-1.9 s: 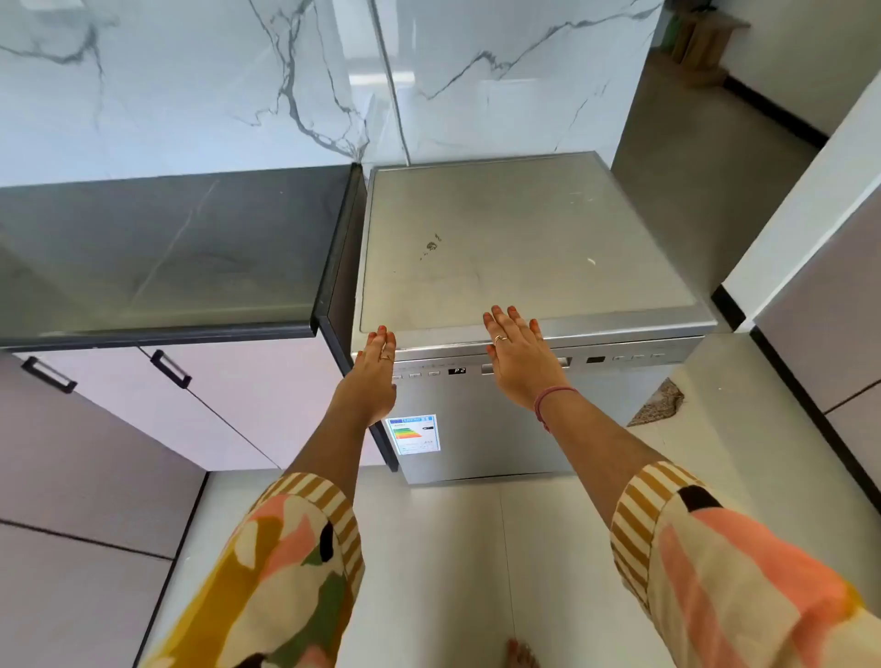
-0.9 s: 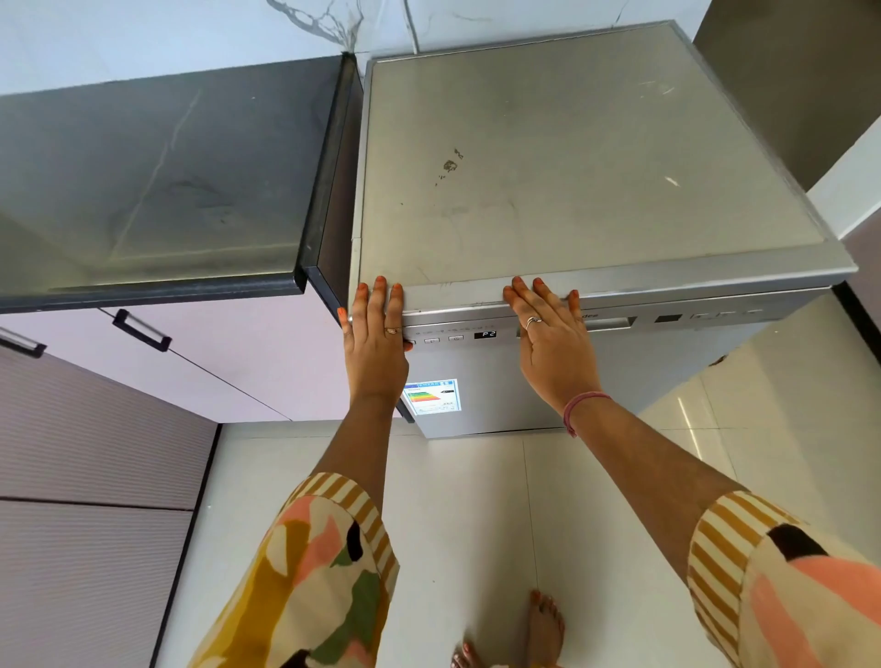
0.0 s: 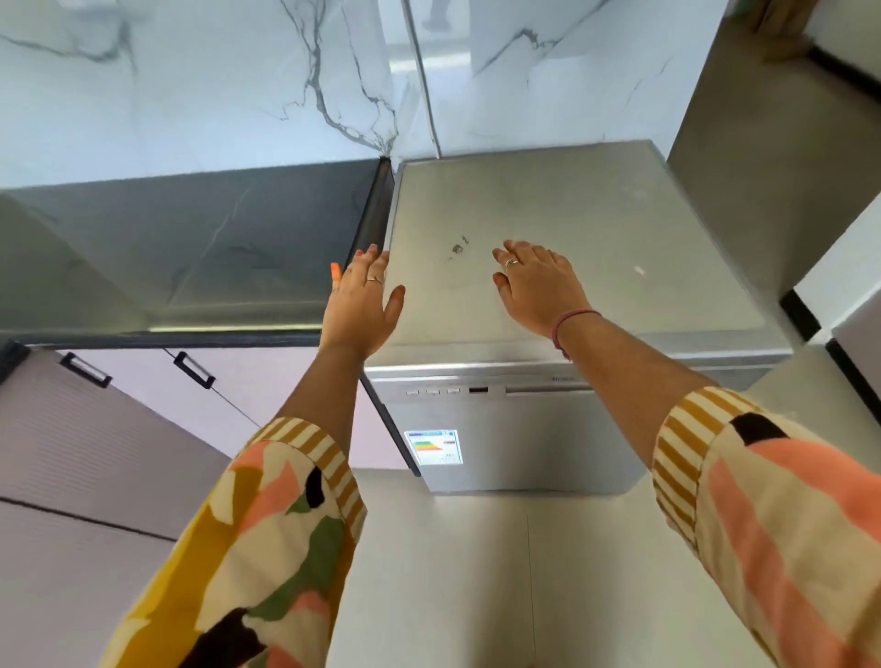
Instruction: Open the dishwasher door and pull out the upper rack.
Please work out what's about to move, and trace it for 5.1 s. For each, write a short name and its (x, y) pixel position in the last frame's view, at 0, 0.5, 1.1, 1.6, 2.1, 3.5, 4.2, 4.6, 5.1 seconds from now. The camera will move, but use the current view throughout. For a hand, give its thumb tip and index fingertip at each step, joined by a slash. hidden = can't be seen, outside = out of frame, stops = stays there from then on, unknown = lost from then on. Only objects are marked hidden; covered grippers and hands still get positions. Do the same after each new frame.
silver dishwasher door: (544, 434) (544, 434) (544, 434) (544, 434) (544, 434) (544, 434) (560, 424) (559, 421) (562, 455)
left hand: (399, 276)/(381, 241) (381, 122)/(356, 79) outside outside outside (518, 370)/(527, 370) (522, 367)/(539, 377) (523, 367)/(540, 376) (534, 436)/(555, 447)
right hand: (501, 266)/(500, 240) (474, 99)/(473, 61) outside outside outside (580, 367)/(574, 360) (574, 373)/(558, 377) (567, 374)/(557, 376) (564, 438)/(567, 450)

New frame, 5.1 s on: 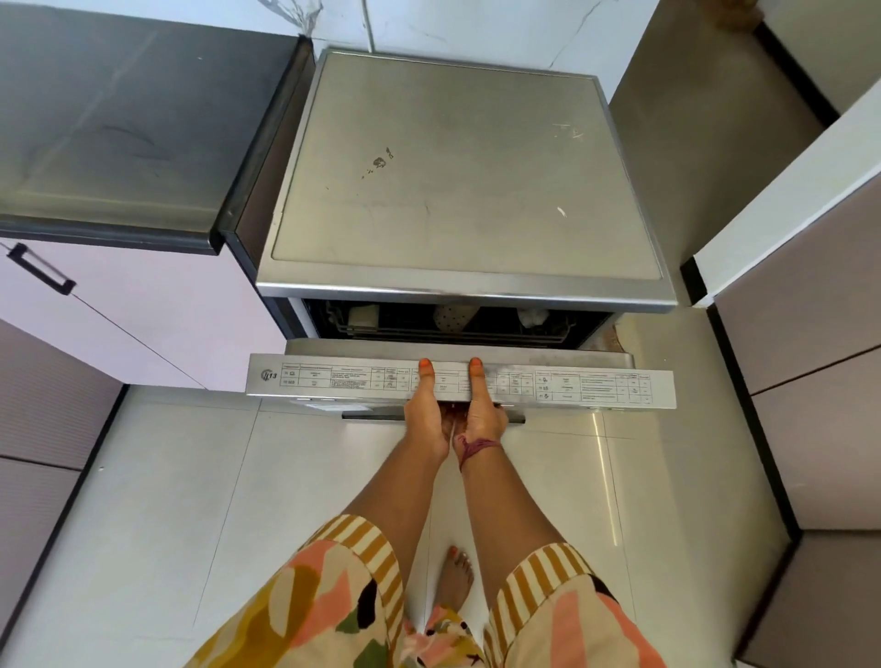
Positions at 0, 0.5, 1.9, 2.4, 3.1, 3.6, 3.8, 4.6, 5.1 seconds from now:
silver dishwasher door: (461, 381) (460, 469) hidden hidden (441, 531) stops
left hand: (435, 363)/(456, 374) (428, 467)/(434, 483) unknown
right hand: (464, 366)/(467, 378) (465, 488)/(471, 496) unknown

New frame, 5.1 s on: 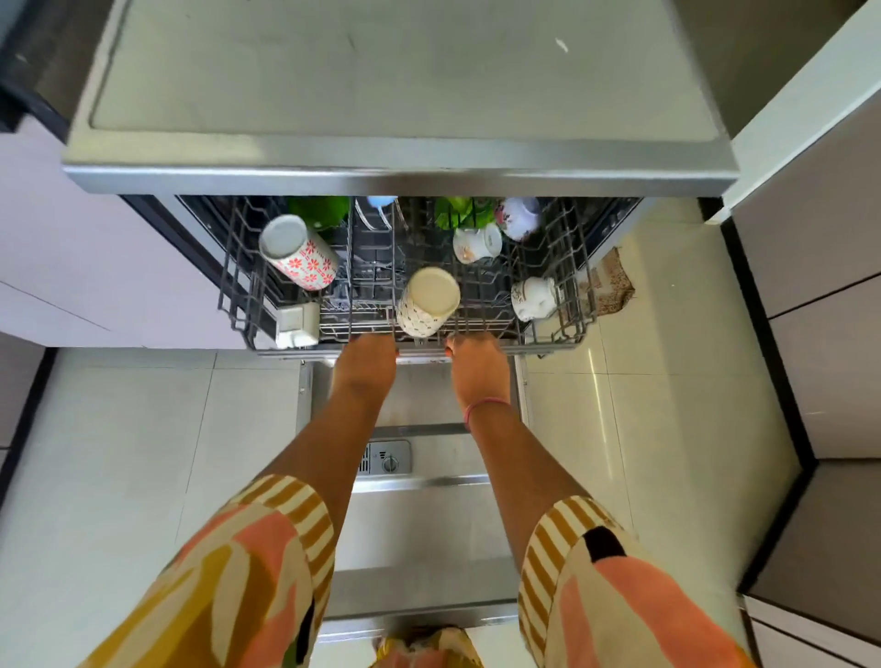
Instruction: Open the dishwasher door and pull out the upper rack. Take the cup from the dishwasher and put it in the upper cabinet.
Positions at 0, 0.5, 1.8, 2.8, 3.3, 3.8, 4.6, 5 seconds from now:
grey wire upper rack: (410, 255) (416, 308) (416, 278) (412, 353) (413, 393) (418, 406) (425, 411) (425, 411)
left hand: (377, 356)/(379, 356) (391, 436)/(395, 431) (377, 399)/(396, 377) (381, 538)/(391, 506) (380, 595)/(394, 562) (388, 620)/(401, 585) (426, 585)/(404, 558) (507, 447)/(473, 401)
right hand: (468, 348)/(459, 344) (488, 422)/(473, 412) (474, 391)/(457, 383) (481, 539)/(457, 514) (492, 611)/(466, 584) (494, 629)/(472, 603) (525, 561)/(540, 542) (549, 490)/(557, 517)

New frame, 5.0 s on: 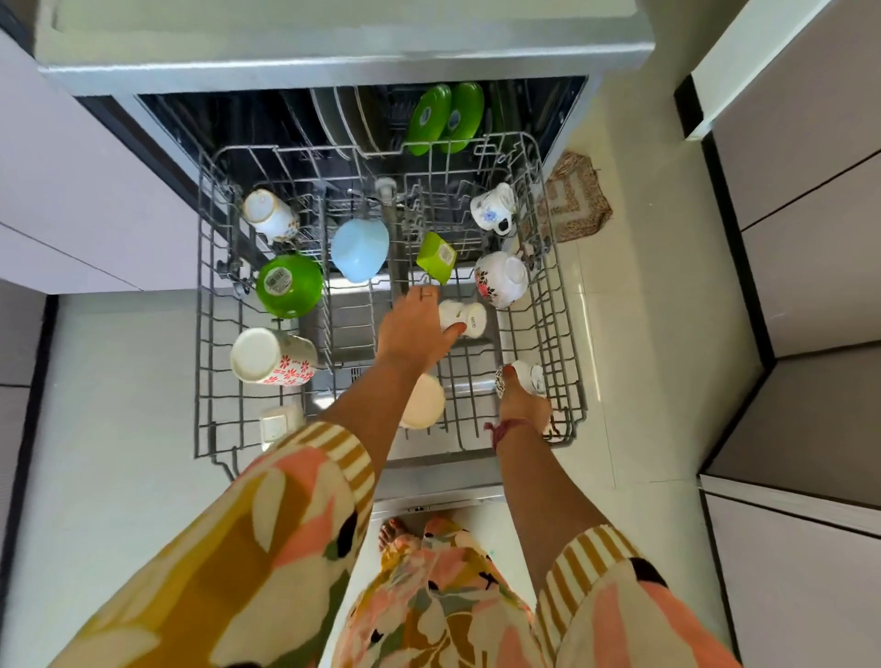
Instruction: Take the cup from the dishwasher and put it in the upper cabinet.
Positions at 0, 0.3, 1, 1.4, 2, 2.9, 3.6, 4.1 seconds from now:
white cup with orange pattern: (463, 320) (465, 318) (468, 307) (386, 286) outside hidden hidden hidden
white cup with dark patterned rim: (520, 380) (520, 378) (518, 371) (465, 331) outside hidden hidden hidden
left hand: (463, 324)/(433, 288) (472, 340)/(454, 291) (473, 328)/(461, 289) (403, 307)/(375, 281) outside unknown
right hand: (503, 363)/(514, 390) (497, 359)/(512, 390) (498, 349)/(519, 375) (432, 326)/(464, 323) outside unknown

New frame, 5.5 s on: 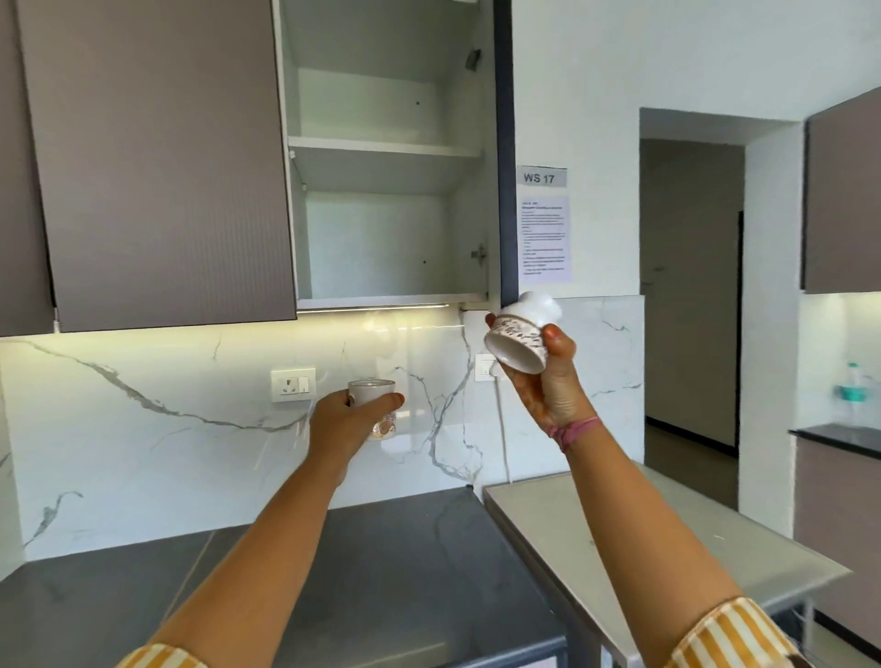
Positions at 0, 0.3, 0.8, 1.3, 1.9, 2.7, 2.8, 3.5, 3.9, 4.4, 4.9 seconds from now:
white cup with orange pattern: (373, 408) (397, 401) (384, 399) (372, 358) (340, 304) (333, 278) (330, 281) (329, 283) (330, 283) (338, 287) (338, 287)
white cup with dark patterned rim: (522, 332) (537, 328) (579, 352) (519, 330) (428, 307) (374, 278) (370, 283) (367, 285) (368, 284) (375, 289) (375, 289)
brown cabinet door with paper drawing: (501, 145) (549, 138) (573, 138) (594, 148) (560, 216) stops
left hand: (397, 392)/(378, 389) (421, 384)/(398, 388) (407, 383)/(382, 381) (390, 347)/(376, 352) (358, 294)/(347, 299) (347, 270)/(326, 275) (345, 272)/(322, 277) (342, 276)/(319, 282) (342, 278)/(314, 277) (340, 296)/(319, 283) (373, 377)/(355, 364)
right hand: (530, 327)/(500, 313) (515, 341)/(522, 322) (556, 364)/(581, 340) (506, 336)/(539, 317) (419, 310)/(446, 307) (363, 274)/(378, 281) (360, 278)/(376, 285) (353, 288)/(373, 287) (356, 289)/(374, 278) (378, 299)/(388, 285) (429, 374)/(439, 353)

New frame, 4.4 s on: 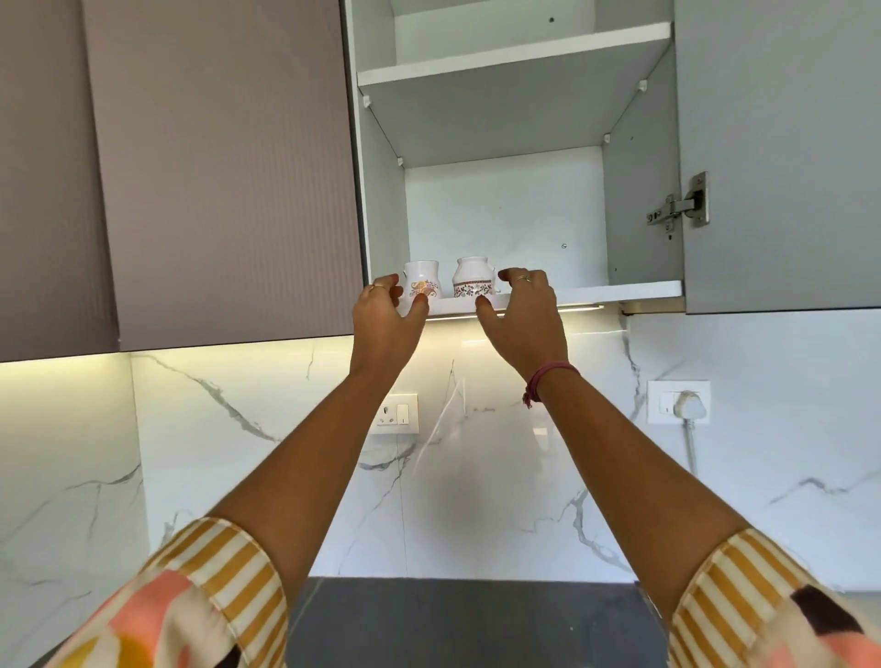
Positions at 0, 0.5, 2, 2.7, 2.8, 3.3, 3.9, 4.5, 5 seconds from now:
left hand: (422, 293)/(393, 275) (444, 474)/(413, 431) unknown
right hand: (484, 296)/(503, 273) (584, 471)/(610, 413) unknown

